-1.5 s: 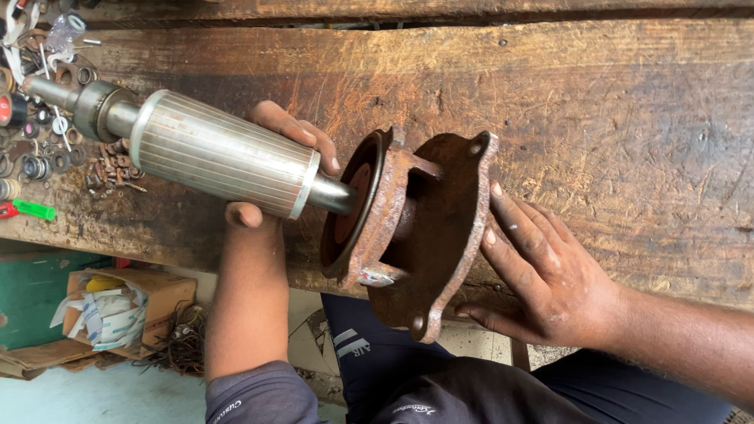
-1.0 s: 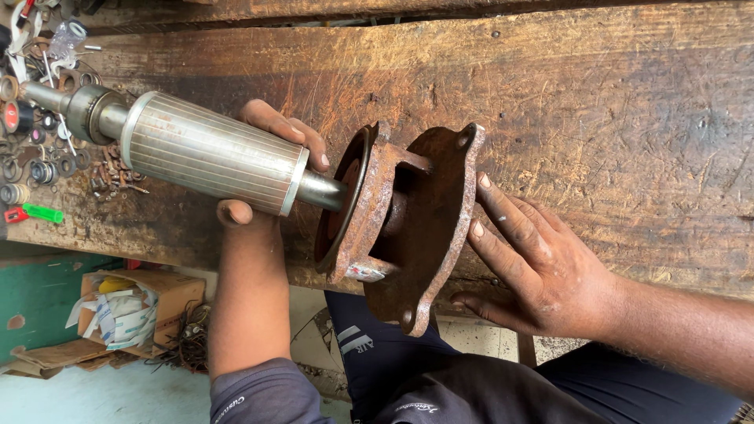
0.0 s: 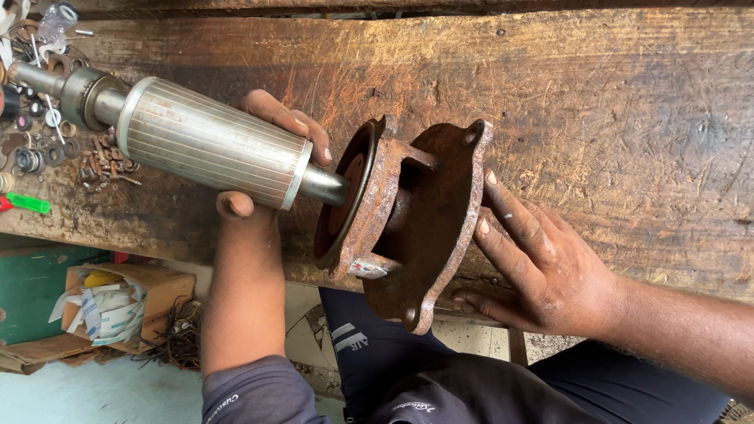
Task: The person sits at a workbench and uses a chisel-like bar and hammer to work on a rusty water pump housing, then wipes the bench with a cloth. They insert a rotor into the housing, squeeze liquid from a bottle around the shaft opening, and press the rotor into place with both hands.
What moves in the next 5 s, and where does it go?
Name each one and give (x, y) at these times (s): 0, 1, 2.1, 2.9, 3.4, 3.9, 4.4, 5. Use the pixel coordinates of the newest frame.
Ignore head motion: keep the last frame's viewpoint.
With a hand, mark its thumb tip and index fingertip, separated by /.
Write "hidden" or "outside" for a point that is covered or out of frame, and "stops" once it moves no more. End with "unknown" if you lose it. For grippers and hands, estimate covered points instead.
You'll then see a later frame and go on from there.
rotor with rusty pump flange: (311, 183) (308, 177) (272, 142) (247, 141) (282, 110) (331, 97) (343, 107) (482, 120)
left hand: (242, 207)/(291, 130) (242, 198)/(291, 126) (218, 161)/(248, 110) (177, 174)/(165, 120) (212, 118)/(251, 75) (254, 100)/(288, 67) (279, 110)/(302, 77) (435, 132)/(433, 103)
right hand: (464, 298)/(477, 214) (466, 289)/(467, 207) (439, 242)/(442, 146) (429, 252)/(410, 178) (456, 202)/(443, 127) (442, 60)/outside (428, 57)/(417, 4) (583, 84)/(584, 16)

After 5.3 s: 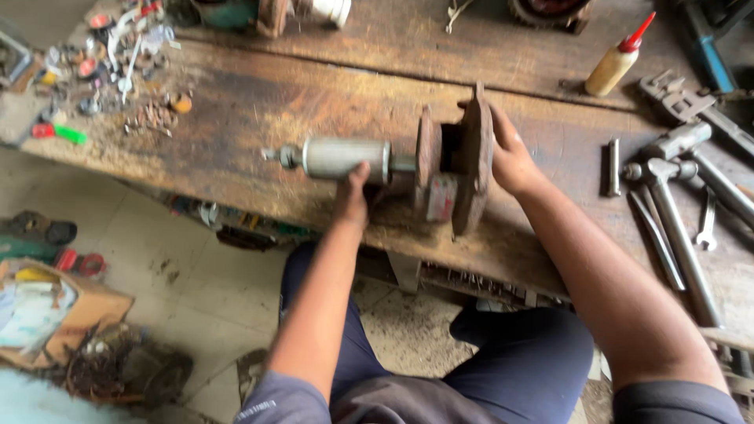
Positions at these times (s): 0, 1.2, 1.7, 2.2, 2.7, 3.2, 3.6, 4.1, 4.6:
rotor with rusty pump flange: (401, 163) (411, 146) (409, 146) (405, 147) (401, 147) (400, 148) (400, 148) (410, 142) (421, 139)
left hand: (362, 164)/(371, 156) (369, 142)/(383, 134) (368, 143)/(384, 135) (363, 142)/(386, 138) (359, 143)/(383, 140) (357, 142)/(381, 139) (358, 141)/(382, 141) (364, 137)/(382, 133) (378, 132)/(401, 122)
right hand: (467, 132)/(462, 104) (507, 113)/(483, 86) (502, 112)/(484, 85) (495, 121)/(485, 82) (494, 124)/(479, 83) (493, 125)/(479, 85) (497, 115)/(488, 84) outside outside

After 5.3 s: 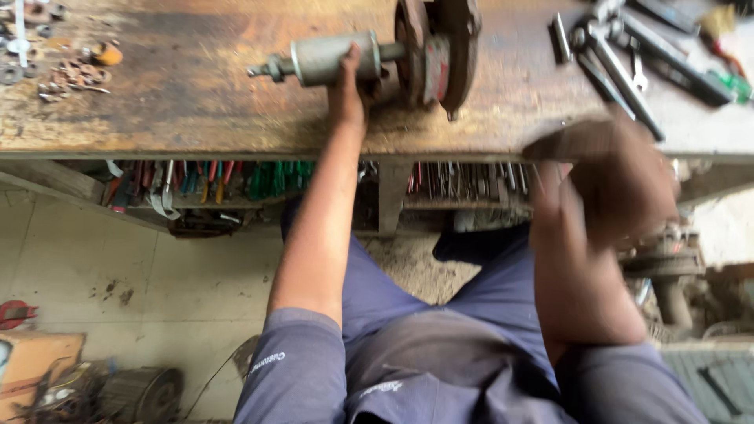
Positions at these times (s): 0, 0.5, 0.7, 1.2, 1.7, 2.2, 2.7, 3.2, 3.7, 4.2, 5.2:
rotor with rusty pump flange: (390, 52) (395, 54) (395, 54) (393, 55) (381, 58) (333, 70) (321, 82) (364, 77) (428, 36) outside outside
left hand: (351, 48)/(358, 42) (364, 50)/(369, 52) (363, 54)/(362, 52) (360, 55)/(366, 58) (331, 59)/(357, 61) (268, 69)/(303, 62) (262, 78)/(288, 68) (316, 83)/(335, 79) (430, 81)/(409, 50) outside outside
right hand: (546, 145)/(542, 162) (506, 74)/(519, 78) (508, 77)/(521, 82) (508, 78)/(518, 85) (498, 82)/(504, 91) (461, 102)/(469, 105) (450, 120)/(459, 120) (473, 105)/(484, 90) (538, 61)/(548, 55) (461, 21)/(465, 26) outside

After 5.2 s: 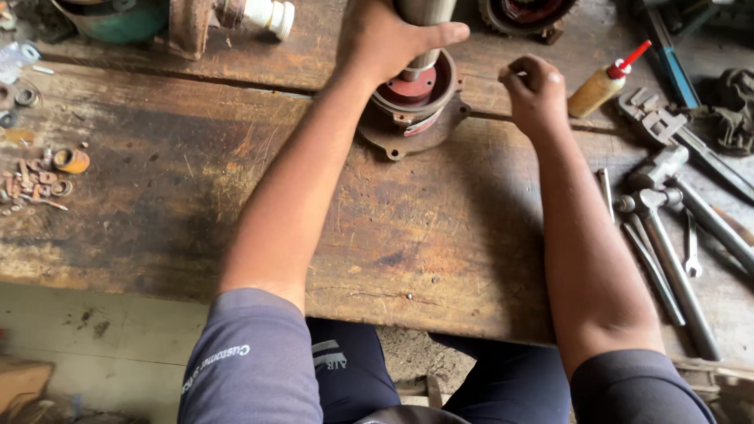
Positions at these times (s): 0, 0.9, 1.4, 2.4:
rotor with rusty pump flange: (416, 65) (402, 72) stops
left hand: (463, 36)/(421, 2) (337, 97)/(338, 79) (329, 92)/(333, 78) (291, 152)/(281, 126)
right hand: (501, 70)/(505, 75) (461, 112)/(463, 96) (452, 112)/(454, 96) (532, 2)/(524, 14)

